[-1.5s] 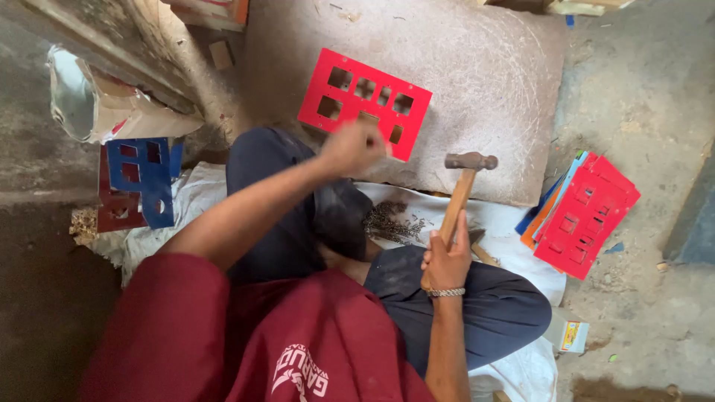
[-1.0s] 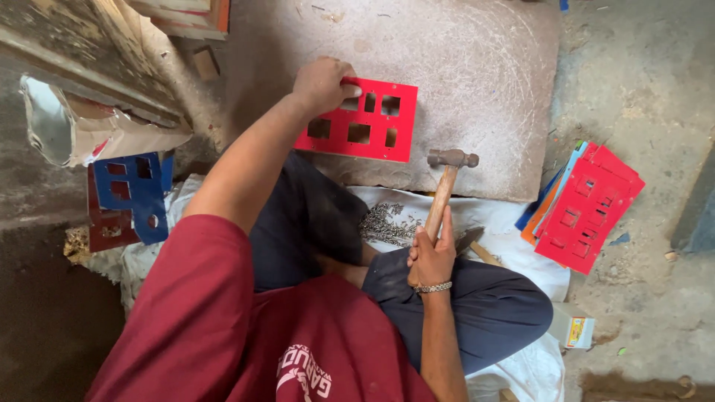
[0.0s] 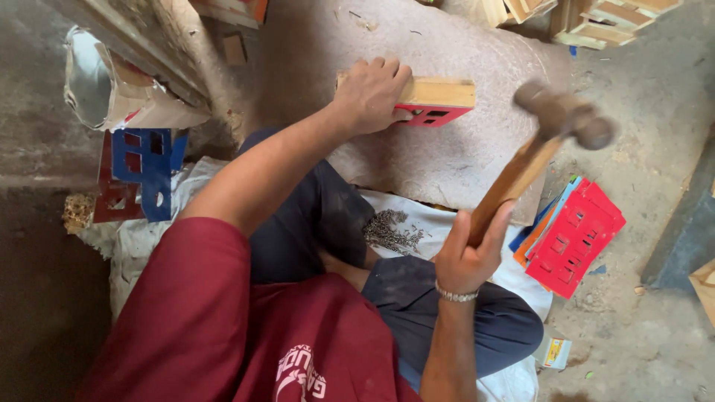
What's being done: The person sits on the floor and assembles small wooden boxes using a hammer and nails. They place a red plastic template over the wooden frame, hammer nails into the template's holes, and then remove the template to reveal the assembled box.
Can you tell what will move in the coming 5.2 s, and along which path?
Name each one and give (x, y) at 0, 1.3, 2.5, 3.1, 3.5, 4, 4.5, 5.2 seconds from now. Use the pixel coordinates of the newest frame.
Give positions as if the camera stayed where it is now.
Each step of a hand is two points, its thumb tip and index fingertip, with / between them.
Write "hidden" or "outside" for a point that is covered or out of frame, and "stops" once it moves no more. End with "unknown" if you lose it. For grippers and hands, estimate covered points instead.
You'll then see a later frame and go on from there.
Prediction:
hammer with wooden handle: (525, 168) (476, 216) (467, 216) (476, 197) (472, 150) (463, 145) (475, 145) (493, 145)
wooden box with red cutout top: (408, 98) (400, 130) stops
left hand: (410, 117)/(402, 77) (385, 237)/(390, 231) (436, 111)/(442, 107) (442, 115)/(447, 112) (441, 115)/(449, 88) (441, 114)/(443, 80) (439, 113)/(442, 76) (423, 114)/(429, 94)
right hand: (462, 218)/(503, 207) (451, 234)/(479, 221) (447, 232)/(471, 220) (443, 229)/(474, 213) (446, 195)/(471, 171) (444, 188)/(467, 163) (456, 188)/(483, 164) (453, 188)/(481, 172)

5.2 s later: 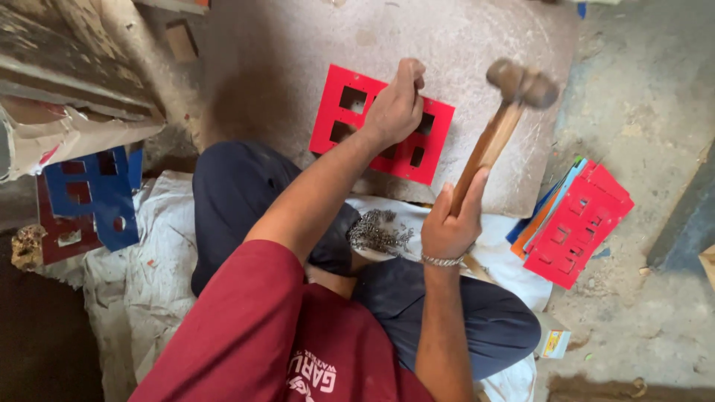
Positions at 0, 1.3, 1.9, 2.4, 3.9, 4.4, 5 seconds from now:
hammer with wooden handle: (494, 136) (468, 196) (460, 204) (466, 204) (383, 97) (390, 105) (470, 194)
left hand: (412, 94)/(418, 70) (386, 223)/(393, 222) (356, 57)/(360, 51) (355, 62)/(363, 59) (353, 57)/(341, 22) (353, 59)/(345, 25) (371, 28)/(377, 29)
right hand: (446, 188)/(479, 169) (443, 213)/(474, 201) (432, 218)/(467, 204) (438, 219)/(472, 203) (370, 156)/(391, 115) (376, 165)/(401, 128) (435, 218)/(478, 200)

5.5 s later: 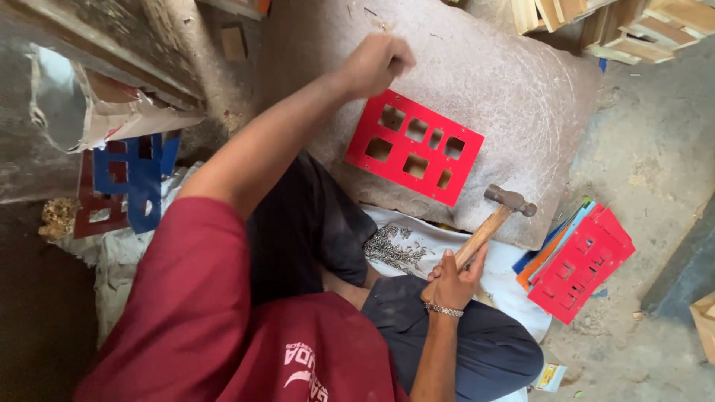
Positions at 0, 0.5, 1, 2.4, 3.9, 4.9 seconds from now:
hammer with wooden handle: (481, 236) (480, 239) (475, 232) (425, 133) (428, 137) (420, 133)
left hand: (395, 63)/(406, 66) (395, 98)/(397, 100) (392, 102)/(399, 100) (395, 95)/(393, 42) (392, 95)/(390, 46) (381, 90)/(386, 60)
right hand: (448, 254)/(486, 245) (445, 256)/(482, 246) (433, 258)/(474, 243) (402, 186)/(428, 154) (405, 188)/(436, 158) (393, 180)/(418, 147)

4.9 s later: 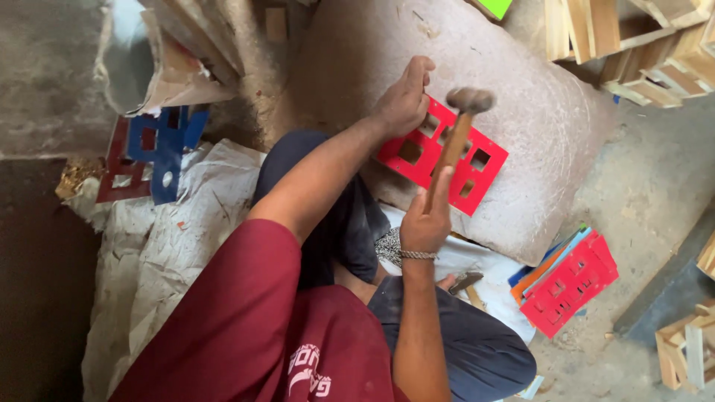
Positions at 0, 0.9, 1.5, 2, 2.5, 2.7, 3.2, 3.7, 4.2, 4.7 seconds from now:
hammer with wooden handle: (456, 143) (493, 256) (501, 242) (509, 232) (508, 236) (511, 238) (500, 244) (494, 253) (712, 312) (531, 262)
wooden box with red cutout top: (441, 154) (433, 168) (479, 31) outside outside stops
open wooden box frame: hidden outside outside outside outside (622, 15) (408, 167) (438, 163) (456, 156) (448, 151)
left hand: (417, 96)/(427, 68) (390, 171)/(406, 167) (435, 79)/(462, 76) outside outside (584, 53)/(593, 36) (463, 194)/(453, 173) (450, 175)/(465, 146) (458, 170)/(475, 149) (455, 187)/(474, 143)
right hand: (423, 185)/(453, 156) (469, 266)/(496, 253) (478, 253)/(499, 244) (486, 245)/(505, 240) (484, 246)/(504, 242) (484, 249)/(506, 242) (481, 252)/(491, 239) (476, 257)/(472, 252) (591, 300)/(600, 305) (481, 277)/(485, 274)

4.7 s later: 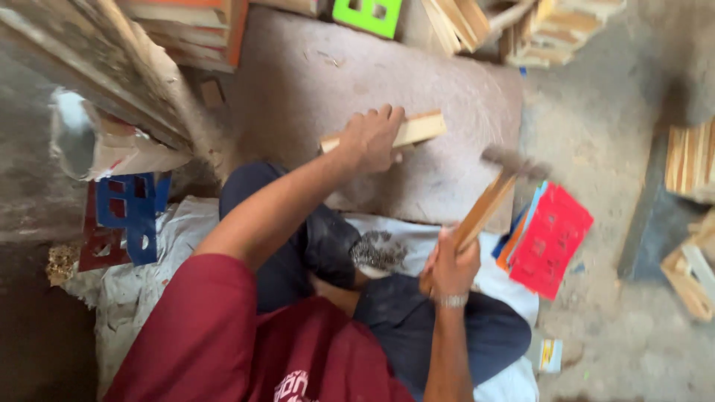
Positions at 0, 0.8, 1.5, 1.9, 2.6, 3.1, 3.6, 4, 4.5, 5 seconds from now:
hammer with wooden handle: (484, 208) (481, 205) (462, 226) (444, 236) (484, 201) (456, 237) (465, 220) stops
open wooden box frame: (383, 132) (434, 135) (373, 151) (388, 157) (388, 157) (388, 157) (388, 157) (381, 152) stops
red plastic cutout panel: (550, 246) (550, 246) (550, 246) (550, 246) (557, 264) (481, 188) (382, 151) (387, 146) stops
left hand: (395, 159)/(397, 116) (386, 147)/(377, 129) (349, 137)/(337, 125) (516, 228)/(531, 231) (561, 266)/(563, 262) (476, 225)/(488, 213) (367, 157)/(358, 135) (349, 122)/(342, 112) (342, 106)/(346, 94) (341, 123)/(338, 128)
right hand: (445, 236)/(452, 234) (421, 214)/(435, 208) (439, 235)/(438, 237) (431, 232)/(432, 231) (423, 229)/(424, 227) (442, 235)/(443, 239) (411, 209)/(456, 179) (394, 204)/(421, 163) (401, 200)/(408, 181) (411, 187)/(424, 173)

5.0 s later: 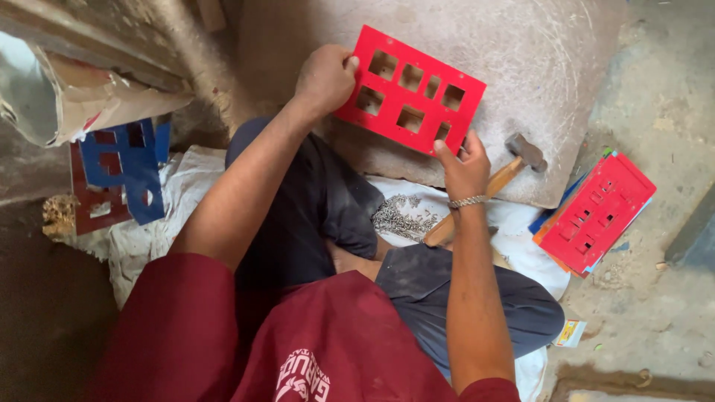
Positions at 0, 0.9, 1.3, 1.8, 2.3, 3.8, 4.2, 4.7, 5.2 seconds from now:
hammer with wooden handle: (497, 182) (482, 187) (490, 194) (493, 189) (494, 185) (498, 152) (488, 119) (490, 118) (484, 119)
left hand: (356, 61)/(352, 68) (392, 221)/(395, 215) (392, 227)/(394, 222) (405, 214)/(414, 211) (431, 114)/(435, 105) (462, 74)/(473, 62) (460, 76)/(466, 33) (457, 74)/(460, 34) (458, 75)/(459, 34)
right hand: (438, 145)/(454, 127) (451, 205)/(475, 200) (464, 212)/(463, 210) (469, 207)/(467, 202) (471, 204)/(469, 200) (473, 192)/(507, 170) (469, 167)/(495, 139) (468, 164)/(496, 134) (467, 171)/(491, 142)

